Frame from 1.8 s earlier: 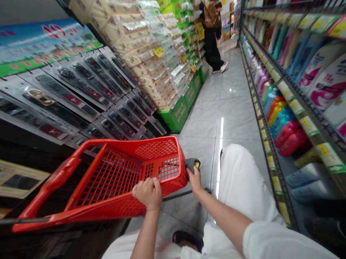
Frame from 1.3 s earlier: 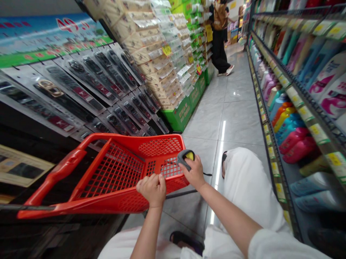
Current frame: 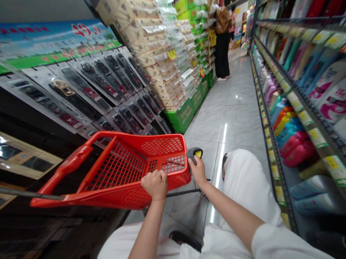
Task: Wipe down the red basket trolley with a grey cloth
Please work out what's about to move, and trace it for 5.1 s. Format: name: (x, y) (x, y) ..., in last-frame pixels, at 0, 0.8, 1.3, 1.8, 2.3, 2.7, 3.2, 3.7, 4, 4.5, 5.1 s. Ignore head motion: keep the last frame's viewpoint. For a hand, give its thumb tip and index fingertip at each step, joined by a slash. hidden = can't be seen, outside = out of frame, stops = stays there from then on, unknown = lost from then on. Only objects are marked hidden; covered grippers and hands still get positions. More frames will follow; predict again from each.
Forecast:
red basket trolley: (133, 171) (133, 172) (132, 172) (132, 173) (136, 171) (137, 172) (139, 171) (140, 171) (140, 168) (139, 168) (143, 164)
grey and yellow cloth: (194, 154) (194, 161) (195, 165) (198, 167) (199, 158) (201, 156) (201, 137) (194, 138) (191, 140) (192, 140) (187, 140)
left hand: (160, 171)/(162, 179) (160, 170)/(161, 178) (160, 170)/(161, 177) (165, 168)/(166, 176) (166, 166)/(161, 168) (168, 163)/(164, 169) (172, 158)/(167, 165) (168, 158)/(166, 162) (152, 167)/(147, 171) (151, 167)/(147, 172) (158, 158)/(154, 164)

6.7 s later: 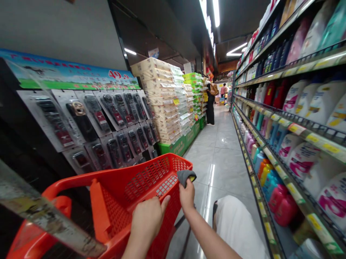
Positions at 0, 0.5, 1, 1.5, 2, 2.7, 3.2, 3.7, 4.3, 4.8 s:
red basket trolley: (130, 205) (118, 221) (124, 217) (127, 207) (136, 198) stops
grey and yellow cloth: (186, 177) (177, 186) (188, 167) (171, 183) (190, 176) (190, 167) (184, 167) (181, 172) (177, 179) (179, 179)
left hand: (167, 196)/(157, 209) (155, 200)/(147, 211) (154, 203)/(147, 213) (155, 197)/(147, 208) (157, 192)/(148, 204) (159, 191)/(149, 203) (161, 186)/(152, 199) (161, 184)/(153, 196) (162, 182)/(154, 194) (160, 182)/(153, 193)
right hand: (182, 185)/(180, 180) (175, 191)/(173, 187) (189, 175)/(185, 173) (175, 194)/(166, 186) (186, 181)/(184, 177) (185, 177)/(184, 171) (181, 178)/(180, 171) unknown

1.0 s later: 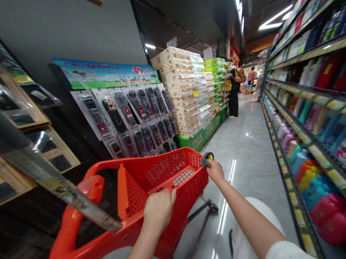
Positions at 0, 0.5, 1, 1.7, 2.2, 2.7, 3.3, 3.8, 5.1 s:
red basket trolley: (149, 198) (152, 189) (160, 182) stops
grey and yellow cloth: (207, 159) (189, 173) (208, 168) (209, 159) (202, 159) (199, 164) (195, 170) (197, 170) (192, 172)
left hand: (174, 190)/(168, 198) (174, 185)/(167, 193) (176, 181)/(168, 190) (178, 179)/(169, 189) (180, 175)/(171, 185) (180, 173)/(172, 183) (180, 172)/(173, 181) (179, 172)/(173, 180) (178, 170)/(172, 178)
right hand: (208, 167)/(203, 165) (194, 184)/(185, 175) (204, 173)/(202, 168) (203, 169)/(203, 162) (199, 169)/(198, 162) unknown

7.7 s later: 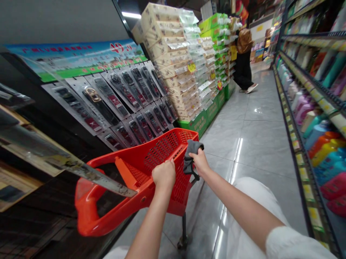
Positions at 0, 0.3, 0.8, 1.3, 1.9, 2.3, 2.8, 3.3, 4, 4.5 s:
red basket trolley: (151, 174) (151, 178) (150, 180) (137, 198) (126, 221) (126, 226) (121, 233) (125, 221) (131, 206) (137, 200)
grey and yellow cloth: (192, 153) (186, 150) (187, 150) (189, 153) (163, 183) (162, 184) (176, 175) (167, 196) (168, 191) (205, 148)
left hand: (171, 160)/(168, 169) (170, 165)/(167, 173) (170, 169)/(168, 174) (30, 214)/(30, 200) (20, 205)/(68, 213) (16, 207)/(66, 217) (8, 216)/(61, 223) (31, 210)/(61, 227) (54, 201)/(71, 218) (69, 189)/(78, 209)
right hand: (190, 154)/(189, 148) (190, 160)/(183, 158) (194, 161)/(186, 159) (190, 166)/(183, 164) (166, 196)/(159, 194) (160, 200)/(152, 196) (176, 192)/(166, 184) (169, 206)/(159, 209) (171, 203)/(160, 203) (205, 156)/(200, 154)

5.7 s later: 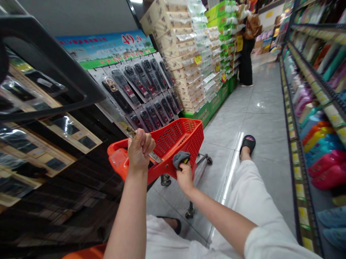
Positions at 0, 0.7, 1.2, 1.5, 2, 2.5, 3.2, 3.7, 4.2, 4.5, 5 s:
red basket trolley: (165, 151) (164, 150) (167, 148) (167, 148) (166, 148) (165, 146) (168, 147) (171, 146) stops
grey and yellow cloth: (181, 159) (191, 161) (193, 152) (190, 168) (180, 150) (171, 154) (203, 129) (192, 167) (196, 145) (192, 171) (189, 175)
right hand: (179, 169)/(173, 165) (194, 168)/(188, 168) (192, 160)/(189, 159) (192, 178)/(187, 177) (180, 159)/(174, 155) (173, 162)/(171, 163) (200, 134)/(198, 128) (188, 175)/(185, 171) (190, 151)/(188, 149) (189, 178)/(185, 175) (188, 186)/(182, 182)

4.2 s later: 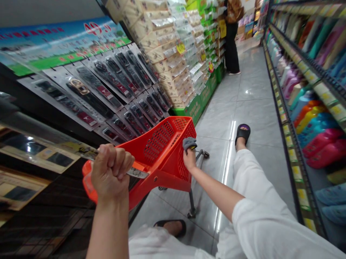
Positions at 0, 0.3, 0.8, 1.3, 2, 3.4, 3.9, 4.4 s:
red basket trolley: (156, 156) (156, 158) (154, 157) (156, 156) (153, 158) (140, 168) (135, 168) (136, 169)
grey and yellow cloth: (189, 144) (189, 173) (186, 178) (195, 172) (193, 179) (161, 176) (156, 182) (161, 171)
left hand: (106, 143)/(110, 168) (106, 144)/(110, 168) (107, 144)/(111, 168) (106, 143)/(111, 168) (107, 146)/(111, 169) (100, 149)/(109, 170) stops
right hand: (184, 152)/(181, 149) (187, 181)/(182, 179) (187, 190)/(180, 186) (190, 170)/(190, 165) (189, 174)/(189, 169) (158, 196)/(149, 193) (155, 202)/(146, 190) (156, 183)/(150, 176)

